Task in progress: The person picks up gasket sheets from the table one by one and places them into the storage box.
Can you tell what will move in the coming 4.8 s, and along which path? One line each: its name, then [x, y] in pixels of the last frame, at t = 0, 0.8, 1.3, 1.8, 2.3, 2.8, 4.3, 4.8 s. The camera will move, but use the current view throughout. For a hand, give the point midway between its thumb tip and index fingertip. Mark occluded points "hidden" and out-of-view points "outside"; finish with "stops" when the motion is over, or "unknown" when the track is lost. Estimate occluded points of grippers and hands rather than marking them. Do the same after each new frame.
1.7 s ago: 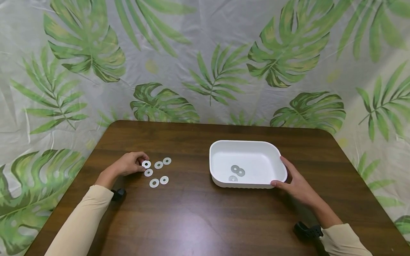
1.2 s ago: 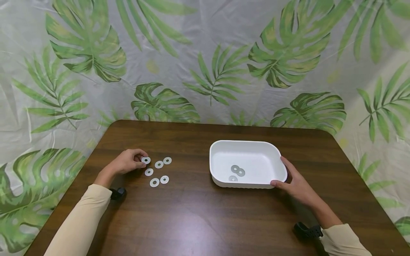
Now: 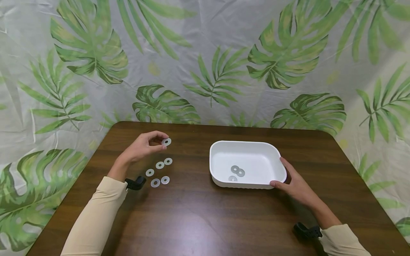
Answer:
gray ring gasket: [167, 142] [189, 135] [204, 132] [222, 134] [239, 145] [246, 149] [241, 167] [241, 167]
left hand: [171, 143] [193, 136] [207, 132] [224, 134] [242, 146] [248, 150] [205, 156] [177, 160]

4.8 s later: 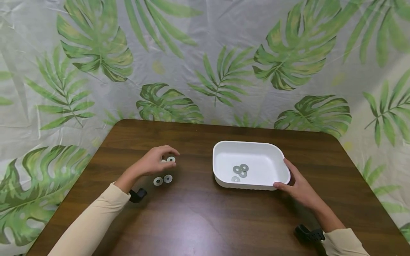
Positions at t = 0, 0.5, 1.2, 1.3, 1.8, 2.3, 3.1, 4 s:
gray ring gasket: [153, 171] [153, 171] [153, 170] [152, 170] [152, 169] [151, 169] [155, 160] [180, 138]
left hand: [180, 159] [158, 163] [157, 169] [156, 170] [156, 168] [156, 169] [159, 161] [184, 139]

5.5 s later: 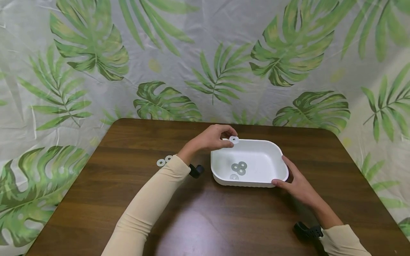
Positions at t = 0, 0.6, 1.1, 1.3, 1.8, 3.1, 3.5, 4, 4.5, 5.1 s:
gray ring gasket: [234, 139] [241, 149] [243, 152] [235, 171] hidden hidden hidden hidden hidden hidden
left hand: [237, 141] [243, 150] [245, 152] [244, 150] [219, 146] [165, 171] [161, 177] stops

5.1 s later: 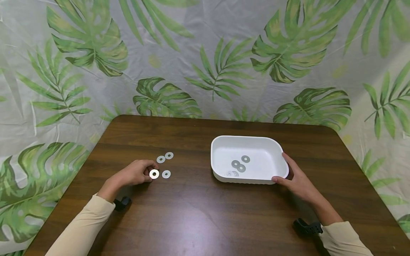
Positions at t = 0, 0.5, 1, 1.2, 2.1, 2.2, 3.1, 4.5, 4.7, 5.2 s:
gray ring gasket: [154, 174] [155, 172] [161, 157] [167, 152] [203, 134] [207, 132] [239, 141] [229, 165] stops
left hand: [159, 174] [159, 172] [166, 158] [172, 154] [208, 135] [211, 133] [242, 141] [216, 136] [208, 139] [179, 145]

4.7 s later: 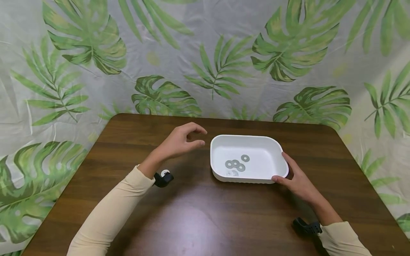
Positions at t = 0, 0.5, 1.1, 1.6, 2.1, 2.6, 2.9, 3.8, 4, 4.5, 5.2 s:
gray ring gasket: [160, 159] [160, 159] [160, 159] [160, 159] [160, 158] [159, 158] [159, 157] [159, 154] [161, 148] [173, 137] [203, 118]
left hand: [208, 138] [178, 144] [163, 152] [163, 155] [164, 158] [162, 158] [163, 158] [163, 155] [165, 149] [178, 138] [207, 119]

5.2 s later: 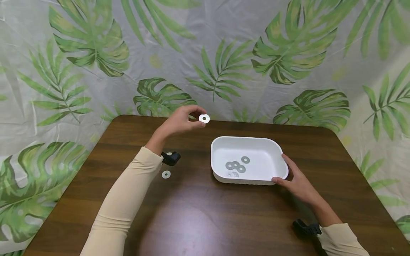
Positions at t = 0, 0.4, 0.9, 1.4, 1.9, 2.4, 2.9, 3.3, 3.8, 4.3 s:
gray ring gasket: [204, 119] [220, 124] [238, 138] [239, 139] [231, 160] stops
left hand: [208, 121] [224, 126] [241, 139] [243, 140] [244, 139] [218, 137] [193, 147] [181, 149] [173, 151] [174, 154]

